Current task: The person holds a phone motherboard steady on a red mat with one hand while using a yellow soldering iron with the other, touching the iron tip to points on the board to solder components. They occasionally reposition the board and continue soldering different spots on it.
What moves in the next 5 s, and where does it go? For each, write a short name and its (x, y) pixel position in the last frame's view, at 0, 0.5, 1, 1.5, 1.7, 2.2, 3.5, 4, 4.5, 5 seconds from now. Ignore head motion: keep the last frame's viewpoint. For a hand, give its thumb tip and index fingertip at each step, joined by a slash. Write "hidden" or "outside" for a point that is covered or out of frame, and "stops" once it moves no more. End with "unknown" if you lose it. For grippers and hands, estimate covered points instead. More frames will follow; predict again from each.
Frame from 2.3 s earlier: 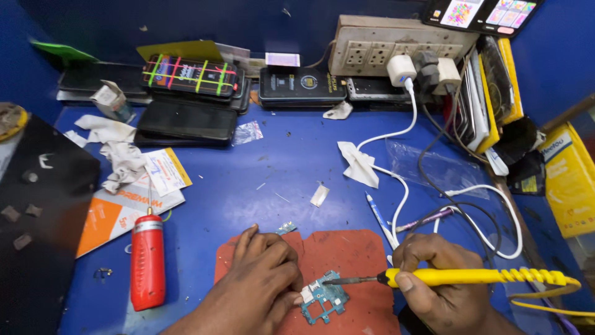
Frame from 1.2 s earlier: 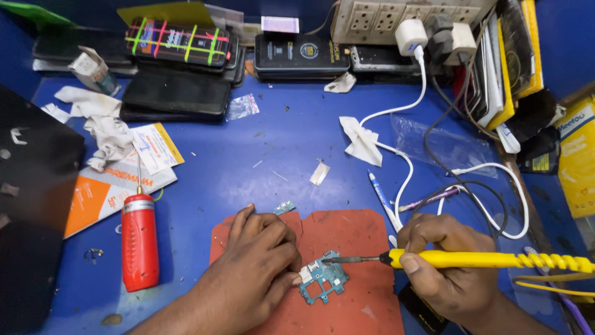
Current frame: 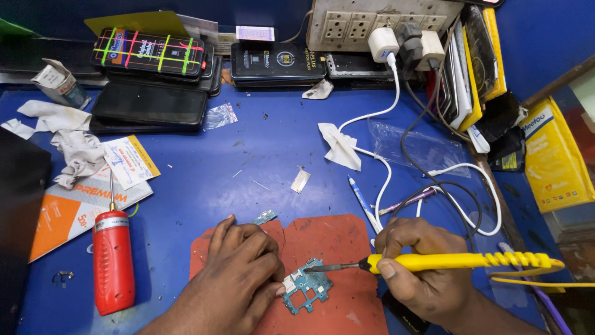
yellow soldering iron: (430, 262) (431, 264) (432, 264) (430, 262) (431, 261) (431, 260) (431, 261) (431, 259) (438, 238) (493, 208)
left hand: (276, 291)/(274, 277) (280, 293)/(277, 282) (278, 293)/(277, 282) (279, 293)/(275, 283) (277, 293)/(272, 282) (277, 292)/(272, 281) (277, 293)/(275, 282) (279, 292)/(275, 282) (281, 290)/(279, 279) (282, 281)/(279, 275)
right hand: (383, 259)/(391, 254) (389, 259)/(397, 254) (390, 260)/(397, 255) (389, 258)/(396, 253) (387, 257)/(396, 253) (386, 257)/(394, 253) (389, 258)/(396, 254) (389, 255)/(397, 250) (402, 235)/(409, 233) (462, 197)/(458, 199)

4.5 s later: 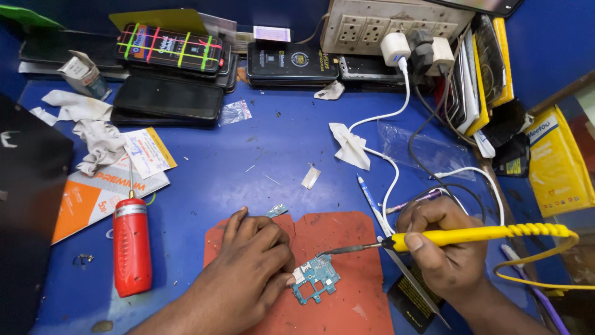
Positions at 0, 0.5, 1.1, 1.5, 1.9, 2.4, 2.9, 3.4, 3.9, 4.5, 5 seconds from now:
yellow soldering iron: (444, 237) (498, 210) (529, 28) (522, 30) (579, 72) (445, 237) (446, 258) (441, 255) (444, 254) (444, 253) (440, 251)
left hand: (288, 283)/(287, 272) (290, 275)/(287, 268) (293, 271)/(292, 264) (294, 273)/(292, 266) (294, 274)/(292, 268) (288, 278)/(288, 273) (285, 285)/(285, 278) stops
right hand: (409, 234)/(416, 232) (469, 198)/(464, 201) (534, 7)/(515, 14) (531, 10)/(512, 25) outside/(567, 59) (423, 227)/(421, 229) (421, 250)/(418, 250) (417, 247)/(414, 251) (418, 246)/(415, 248) stops

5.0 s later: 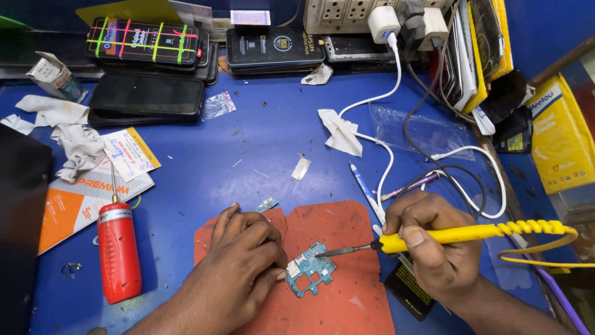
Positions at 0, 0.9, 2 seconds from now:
yellow soldering iron: (439, 236) (441, 231) (432, 224)
right hand: (413, 228)/(410, 232) (416, 223)/(412, 227) (403, 217)/(400, 223)

